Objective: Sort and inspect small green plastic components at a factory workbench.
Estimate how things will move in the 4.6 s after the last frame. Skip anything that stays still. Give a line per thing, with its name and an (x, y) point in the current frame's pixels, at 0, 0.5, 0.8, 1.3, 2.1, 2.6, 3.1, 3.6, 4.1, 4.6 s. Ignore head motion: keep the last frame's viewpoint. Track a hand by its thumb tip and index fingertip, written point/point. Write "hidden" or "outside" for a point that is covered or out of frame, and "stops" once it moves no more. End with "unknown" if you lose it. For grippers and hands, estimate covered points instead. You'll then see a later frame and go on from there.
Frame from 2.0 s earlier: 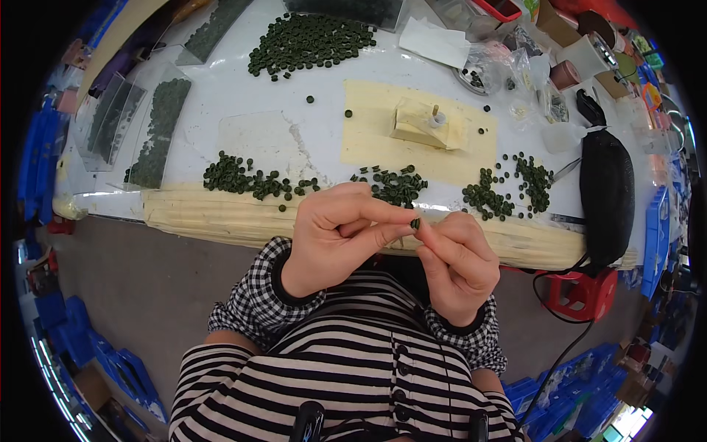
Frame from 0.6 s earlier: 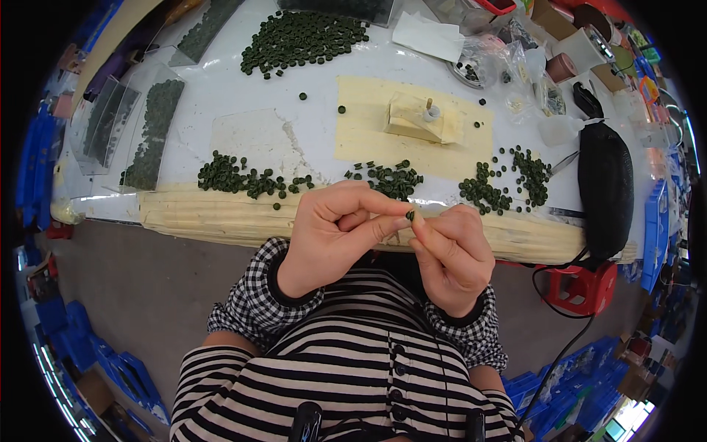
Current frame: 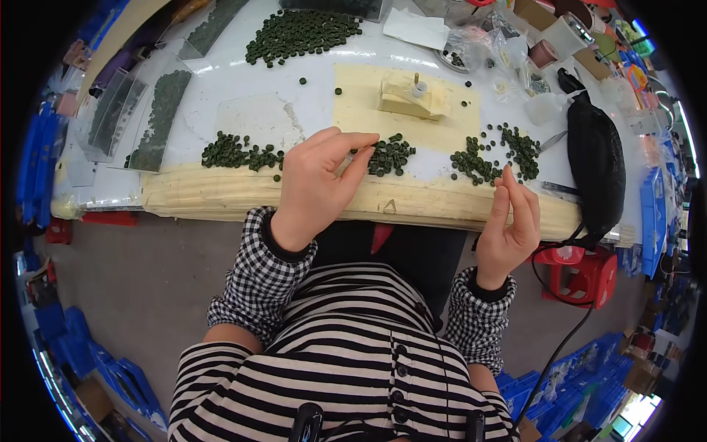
small green plastic component: hidden hidden hidden hidden hidden hidden (375, 159) (398, 159) (406, 163) (417, 160)
small green plastic component: hidden hidden hidden hidden hidden hidden hidden (423, 167) (409, 164) (421, 161)
left hand: (366, 152)/(373, 138) (367, 151)/(374, 135) (370, 154)/(370, 144) (367, 154)/(366, 145) (333, 153)/(351, 124) (341, 151)/(384, 152) (356, 150)/(389, 149) (383, 150)/(406, 152) (390, 154)/(414, 164) (408, 170)/(415, 153)
right hand: (500, 186)/(508, 166) (492, 186)/(502, 170) (490, 186)/(499, 170) (491, 188)/(499, 170) (462, 166)/(466, 157) (461, 171)/(468, 165) (477, 170)/(485, 162) (419, 174)/(428, 161) (409, 169)/(420, 157) (420, 179)/(425, 159)

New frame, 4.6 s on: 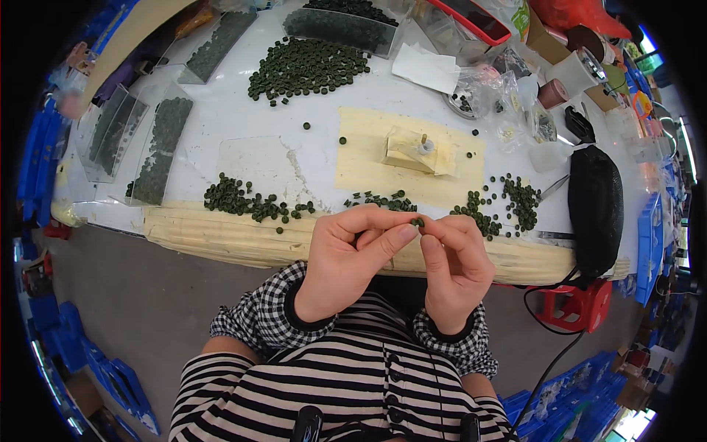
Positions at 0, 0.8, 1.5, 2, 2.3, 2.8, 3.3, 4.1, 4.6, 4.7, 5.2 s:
small green plastic component: (416, 222) (407, 238) (406, 211) (407, 209) (408, 209) (405, 215) (407, 208) (407, 206) (409, 211) stops
left hand: (408, 232)/(416, 215) (398, 244)/(406, 232) (396, 224)/(406, 209) (398, 219)/(406, 207) (398, 219)/(406, 207) (396, 224)/(407, 208) (396, 216)/(405, 196) (392, 215)/(400, 191) (397, 221)/(407, 200) stops
right hand: (419, 239)/(425, 222) (406, 259)/(408, 238) (448, 16)/(474, 4) (440, 11)/outside outside (456, 207)/(458, 172) (422, 230)/(422, 200) (413, 233)/(411, 207) (413, 234)/(412, 210) stops

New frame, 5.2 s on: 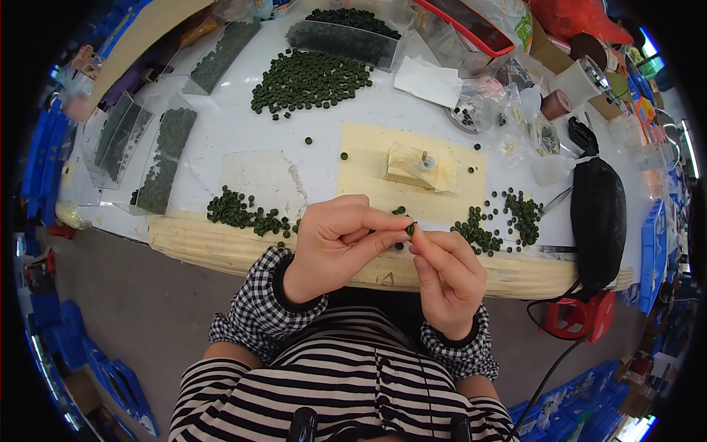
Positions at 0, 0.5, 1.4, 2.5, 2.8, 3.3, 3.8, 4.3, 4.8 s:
small green plastic component: hidden hidden hidden hidden hidden hidden (392, 233) (401, 244) (405, 249)
small green plastic component: hidden hidden hidden hidden hidden hidden (428, 250) (415, 249) (409, 250)
left hand: (397, 238)/(407, 220) (399, 241)/(407, 221) (399, 244)/(408, 225) (325, 196)/(343, 185) (334, 198)/(367, 192) (362, 223)/(394, 212) (377, 232)/(402, 220) (394, 254)/(401, 227) (394, 265)/(397, 246)
right hand: (413, 255)/(414, 230) (417, 257)/(416, 231) (413, 256)/(413, 234) (447, 243)/(455, 242) (447, 245)/(453, 241) (447, 248)/(454, 245) (424, 260)/(430, 245) (413, 256)/(420, 246) (409, 259)/(414, 246)

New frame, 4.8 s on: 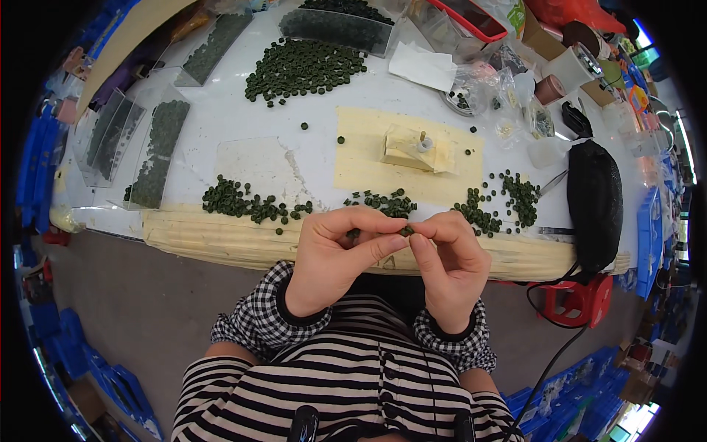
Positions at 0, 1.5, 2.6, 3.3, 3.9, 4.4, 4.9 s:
small green plastic component: hidden hidden hidden hidden hidden (357, 196) (389, 218)
left hand: (395, 248)/(397, 227) (395, 244)/(404, 229) (392, 242)/(404, 225) (385, 233)/(392, 219) (330, 183)/(345, 163) (346, 188)/(379, 175) (376, 221)/(396, 209)
right hand: (410, 241)/(415, 227) (408, 259)/(411, 240) (406, 256)/(407, 235) (421, 244)/(424, 223) (442, 219)/(448, 211) (441, 223)/(447, 222) (423, 245)/(433, 237)

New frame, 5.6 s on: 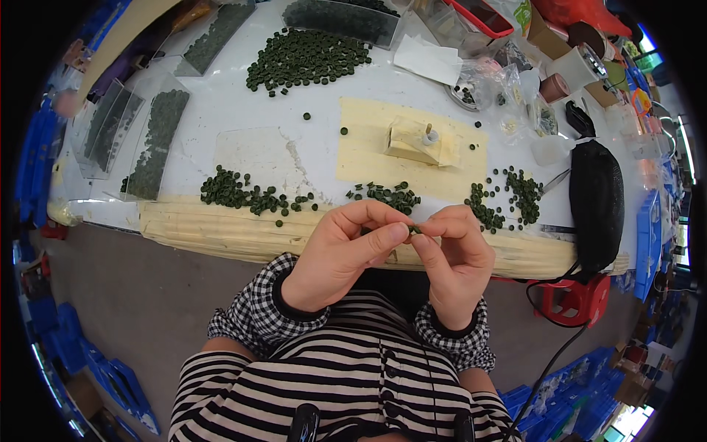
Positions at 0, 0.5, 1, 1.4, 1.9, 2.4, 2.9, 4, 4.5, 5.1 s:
left hand: (395, 230)/(405, 222) (400, 236)/(406, 221) (392, 240)/(400, 225) (400, 239)/(407, 217) (394, 235)/(402, 219) (394, 241)/(406, 229) (397, 238)/(406, 222) (356, 218)/(367, 198) outside outside

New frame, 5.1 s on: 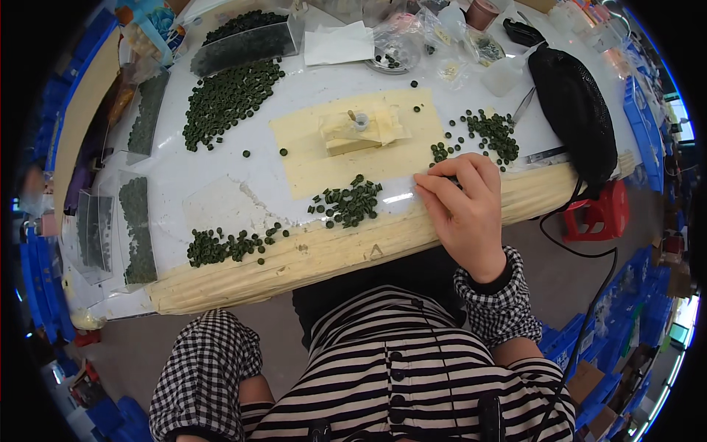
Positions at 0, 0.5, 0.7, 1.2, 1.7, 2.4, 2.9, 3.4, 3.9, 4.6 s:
small green plastic component: hidden hidden hidden hidden hidden (364, 218) (371, 221) (381, 224) (383, 224) (378, 219)
small green plastic component: hidden hidden hidden hidden (420, 197) (408, 213) (396, 214) (390, 221) (385, 225) (380, 218)
left hand: outside (195, 411)/(224, 416) (285, 233)/(297, 206) (317, 208)/(355, 190) (341, 228)/(358, 207) (350, 225)/(365, 200) (356, 226)/(366, 205) (374, 235)/(373, 215) (373, 236)/(375, 221) (368, 230)/(369, 215)
right hand: (427, 189)/(429, 180) (438, 188)/(444, 183) (438, 189)/(443, 183) (423, 197)/(428, 189) (423, 207)/(418, 190) (412, 221)/(411, 205) (401, 223)/(393, 205) (394, 231)/(395, 220) (394, 232)/(392, 218) (394, 239)/(381, 215)

